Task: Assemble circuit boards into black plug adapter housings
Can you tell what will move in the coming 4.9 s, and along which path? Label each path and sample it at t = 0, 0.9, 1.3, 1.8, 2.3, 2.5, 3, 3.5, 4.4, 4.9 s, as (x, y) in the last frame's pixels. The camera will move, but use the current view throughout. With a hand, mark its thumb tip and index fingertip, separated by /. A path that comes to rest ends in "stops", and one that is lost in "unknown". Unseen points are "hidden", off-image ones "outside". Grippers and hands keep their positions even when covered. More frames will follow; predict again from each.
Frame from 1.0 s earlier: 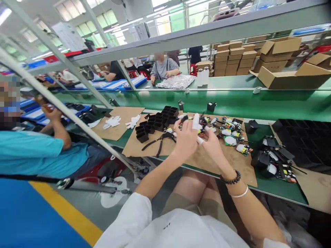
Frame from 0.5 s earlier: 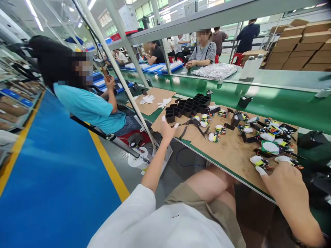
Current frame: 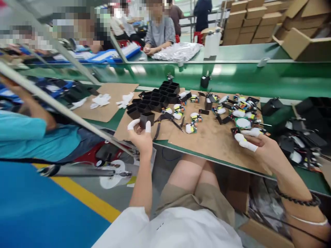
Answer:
black plug adapter housing: (146, 121) (211, 138) (217, 150) (219, 159) (223, 163) (223, 163) (222, 163) (220, 163) (219, 178) (223, 151)
green circuit board with white pad and black cap: (240, 142) (241, 146) (234, 150) (238, 165) (244, 170) (243, 170) (239, 170) (236, 169) (222, 171) (228, 148)
left hand: (151, 122)/(144, 119) (216, 149)/(212, 130) (222, 162)/(220, 137) (222, 167)/(228, 143) (225, 170)/(233, 146) (224, 169)/(234, 147) (222, 168)/(232, 147) (219, 165)/(231, 148) (219, 204)/(228, 171) (226, 159)/(225, 142)

